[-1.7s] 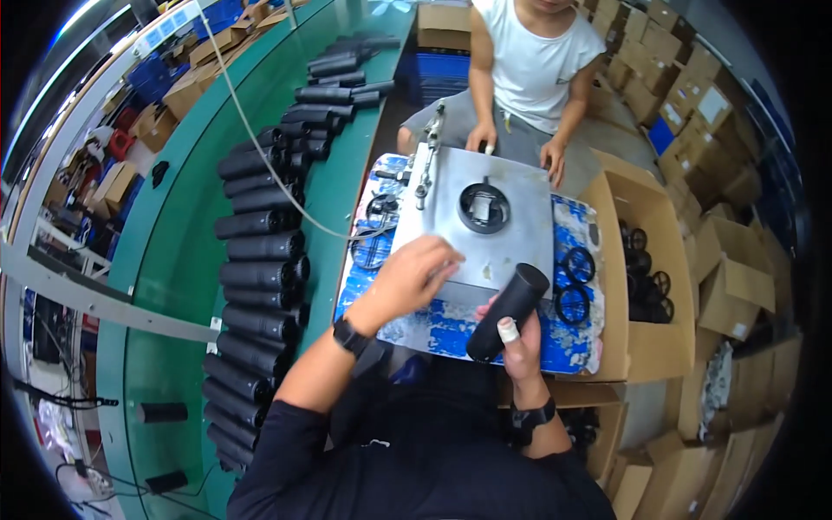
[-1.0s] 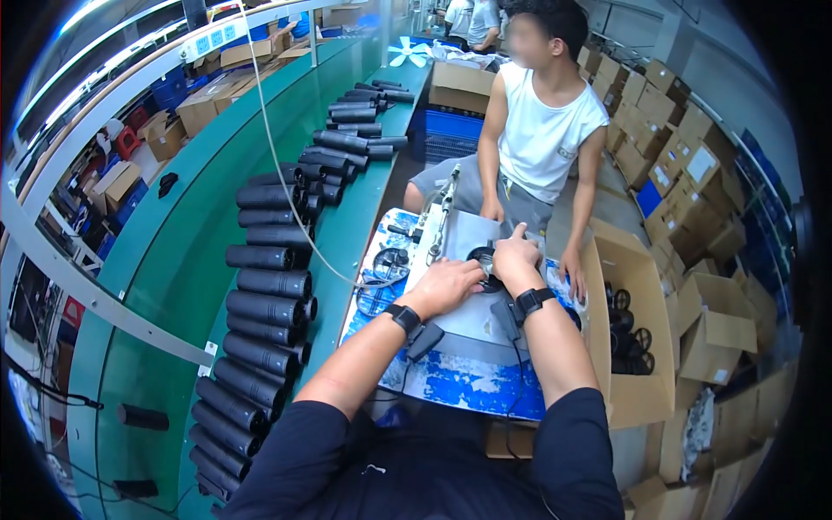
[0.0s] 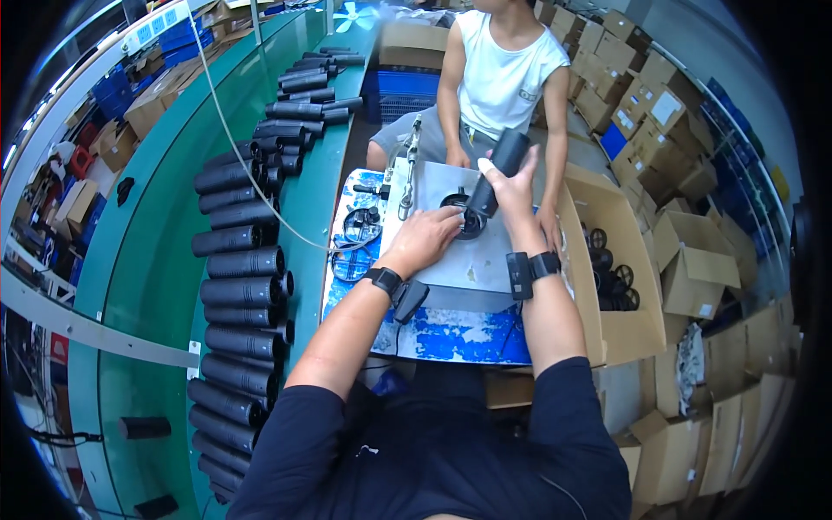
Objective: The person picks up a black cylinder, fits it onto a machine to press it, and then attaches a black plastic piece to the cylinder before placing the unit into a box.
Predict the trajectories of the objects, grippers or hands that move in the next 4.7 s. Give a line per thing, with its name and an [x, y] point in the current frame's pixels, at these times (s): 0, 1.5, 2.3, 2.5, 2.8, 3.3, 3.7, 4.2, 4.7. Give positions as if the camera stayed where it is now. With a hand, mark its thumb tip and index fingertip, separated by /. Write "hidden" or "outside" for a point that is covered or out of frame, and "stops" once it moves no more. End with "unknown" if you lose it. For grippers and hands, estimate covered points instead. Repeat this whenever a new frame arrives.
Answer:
black perforated cylinder: [498, 173] [464, 197] [475, 195] [560, 146] [496, 297] [525, 390] [507, 459] [487, 458] [473, 461]
black plastic ring: [463, 216] [463, 216] [463, 216] [518, 142] [502, 240] [511, 374] [497, 459] [478, 457] hidden
left hand: [460, 230]/[458, 226] [360, 187]/[356, 184] [365, 238]/[360, 222] [377, 317]/[380, 311] [377, 318]/[380, 313] [370, 324]/[373, 318] [359, 313]/[362, 308] [349, 306]/[351, 301] [344, 307]/[346, 301]
right hand: [486, 164]/[499, 145] [460, 218]/[475, 183] [470, 206]/[484, 184] [538, 170]/[550, 151] [504, 310]/[520, 311] [522, 391]/[536, 362] [499, 461]/[515, 461] [480, 465]/[494, 464] [463, 477]/[465, 477]

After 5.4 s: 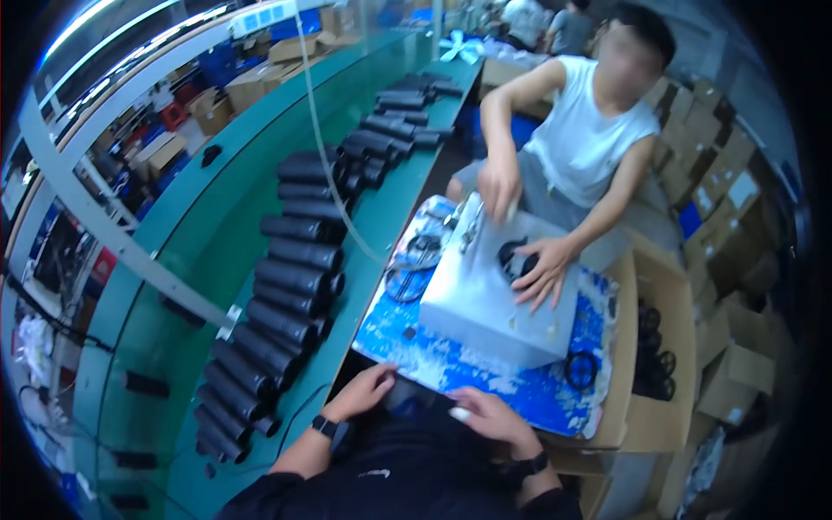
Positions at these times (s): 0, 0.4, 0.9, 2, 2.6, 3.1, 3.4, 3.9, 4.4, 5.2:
black perforated cylinder: [147, 385] [147, 385] [147, 385] [169, 319] [272, 353] [544, 358] [574, 300] [548, 231] [552, 232] [536, 234]
left hand: [391, 382]/[397, 369] [390, 385]/[396, 366] [142, 369]/[135, 359] [154, 310]/[139, 311] [255, 357]/[239, 314] [480, 313]/[484, 299] [496, 281]/[503, 271] [502, 279]/[506, 261] [518, 283]/[514, 266] [512, 281]/[506, 267]
right hand: [457, 413]/[452, 397] [441, 154]/[455, 105] [425, 366]/[422, 357] [259, 239]/[262, 151] [398, 335]/[382, 283] [547, 356]/[544, 337] [590, 287]/[578, 276] [546, 240]/[549, 223] [536, 255]/[539, 242] [535, 240]/[540, 219]

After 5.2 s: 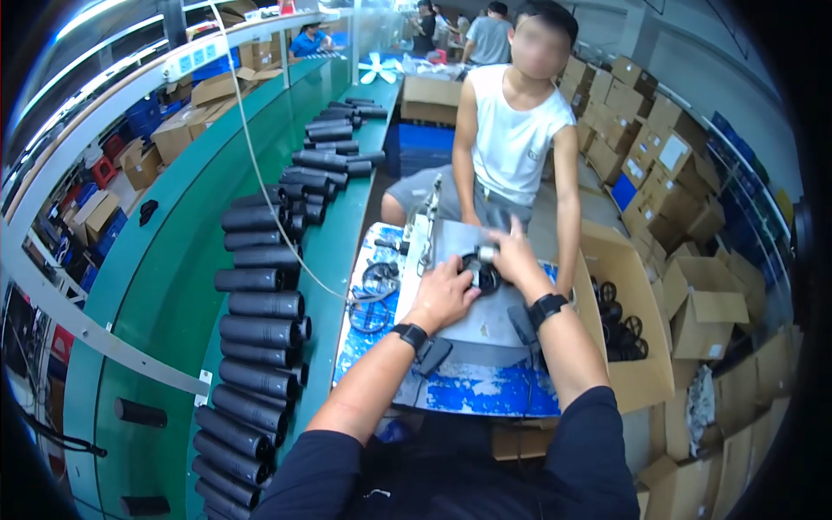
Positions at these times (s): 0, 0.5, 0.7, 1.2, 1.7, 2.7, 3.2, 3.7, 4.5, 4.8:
black perforated cylinder: [491, 243] [501, 244] [494, 242] [483, 251] [482, 254] [482, 256] [481, 261] [488, 248] [501, 350] [510, 381]
black plastic ring: [480, 273] [480, 273] [480, 273] [480, 273] [480, 273] [480, 273] [480, 273] [481, 269] [506, 310] [482, 384]
left hand: [478, 292]/[470, 280] [474, 292]/[459, 268] [473, 292]/[456, 266] [474, 290]/[458, 262] [474, 292]/[459, 265] [450, 277]/[444, 261] [388, 245]/[382, 237] [390, 305]/[389, 291] [384, 389]/[389, 385] [355, 394]/[357, 384]
right hand: [492, 249]/[493, 229] [509, 228]/[500, 226] [490, 242]/[500, 226] [478, 268]/[489, 234] [482, 276]/[479, 238] [475, 268]/[490, 238] [473, 277]/[487, 251] [488, 254]/[501, 230] [494, 361]/[507, 363] [484, 406]/[507, 359]

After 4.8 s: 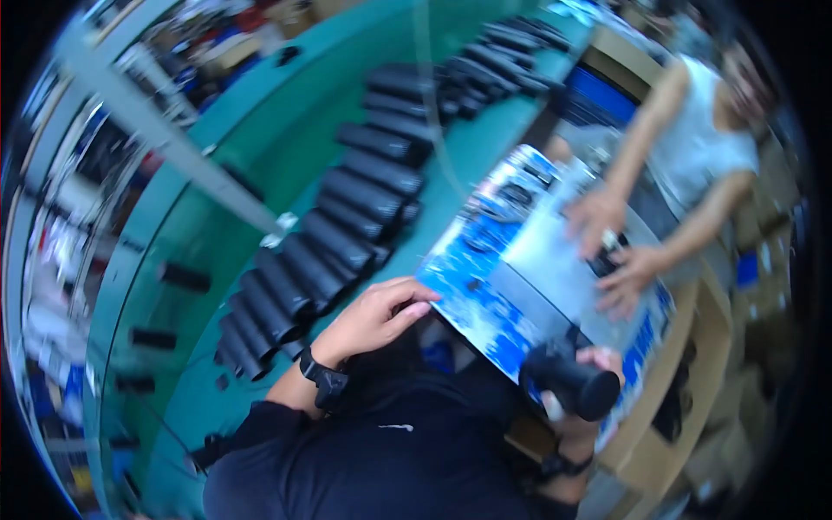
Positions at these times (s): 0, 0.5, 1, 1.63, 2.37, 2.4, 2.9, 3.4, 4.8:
black perforated cylinder: [576, 383] [537, 387] [500, 490] [471, 471] [449, 468] [449, 468] hidden hidden hidden
black perforated cylinder: [239, 181] [239, 181] [247, 186] [276, 105] [457, 319] [458, 318] [498, 352] [561, 310] [635, 224]
black plastic ring: [551, 370] [516, 406] [481, 446] [460, 466] hidden hidden hidden hidden hidden
left hand: [423, 306]/[431, 297] [269, 143]/[246, 128] [254, 161]/[249, 161] [217, 86]/[208, 76] [433, 280]/[435, 235] [435, 280]/[437, 237] [496, 339]/[504, 295] [519, 332]/[525, 307] [595, 267]/[599, 255]
right hand: [537, 392]/[588, 360] [518, 395]/[548, 367] [499, 476]/[513, 478] [457, 465]/[458, 479] [444, 472]/[448, 477] [443, 471]/[447, 473] [517, 423]/[527, 402] [550, 317]/[555, 293] [618, 248]/[631, 225]

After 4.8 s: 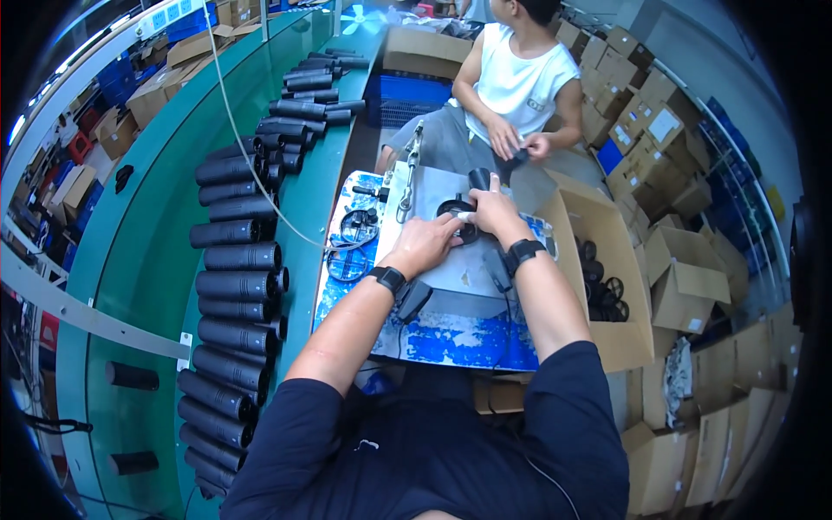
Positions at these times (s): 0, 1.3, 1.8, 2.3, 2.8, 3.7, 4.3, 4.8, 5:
black perforated cylinder: [481, 186] [460, 201] [462, 207] [460, 204] [602, 206] [445, 373] [529, 407] [476, 478] [470, 475]
black perforated cylinder: [131, 377] [131, 377] [131, 377] [131, 377] [131, 377] [103, 354] [236, 386] [436, 385] [434, 382]
black plastic ring: [458, 221] [458, 221] [458, 221] [458, 221] [554, 212] [437, 330] [517, 403] [464, 474] hidden
left hand: [461, 240]/[459, 228] [367, 182]/[364, 176] [360, 192]/[357, 185] [353, 190]/[347, 177] [268, 348]/[272, 337] [88, 353]/[82, 356] [225, 399]/[183, 350] [439, 388]/[434, 342] [440, 383]/[433, 339]
right hand: [475, 213]/[477, 189] [449, 216]/[470, 194] [454, 225]/[468, 200] [453, 219]/[467, 199] [606, 235]/[608, 189] [442, 385]/[455, 381] [519, 408]/[542, 403] [475, 473]/[482, 484] [475, 473]/[484, 482]

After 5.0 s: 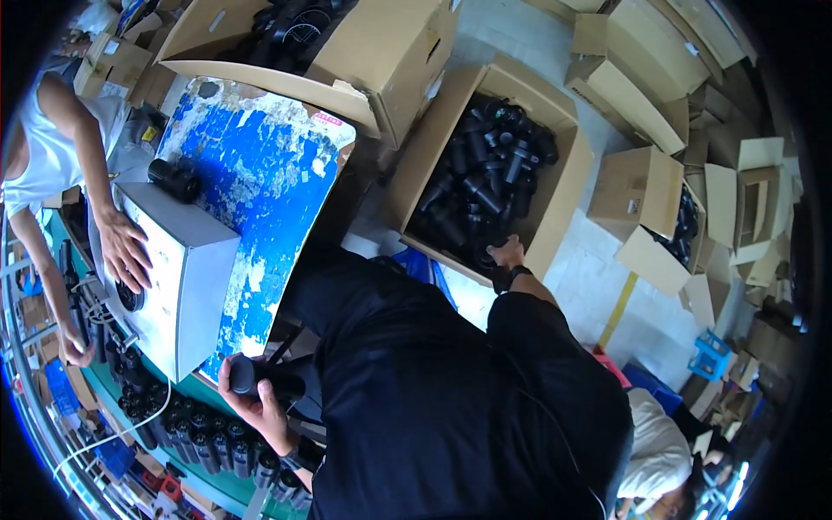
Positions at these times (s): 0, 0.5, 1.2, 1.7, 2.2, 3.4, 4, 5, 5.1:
black perforated cylinder: [491, 247] [482, 225] hidden hidden hidden hidden hidden hidden hidden
black perforated cylinder: [264, 380] [272, 369] [232, 351] [189, 341] [149, 275] [116, 226] [105, 268] [119, 269] [120, 269]
left hand: [263, 379]/[224, 361] [277, 370]/[237, 353] [200, 358]/[186, 319] [207, 382]/[206, 346] [176, 339]/[154, 327] [151, 286]/[145, 277] [128, 315]/[125, 311] [136, 322]/[137, 318] [135, 323]/[133, 319]
right hand: [490, 244]/[510, 235] [496, 193]/[507, 189] [256, 361]/[230, 326] [194, 338]/[187, 319] [151, 276]/[134, 243] [143, 238]/[133, 228] [101, 271]/[93, 257] [132, 281]/[111, 251] [133, 280]/[113, 251]

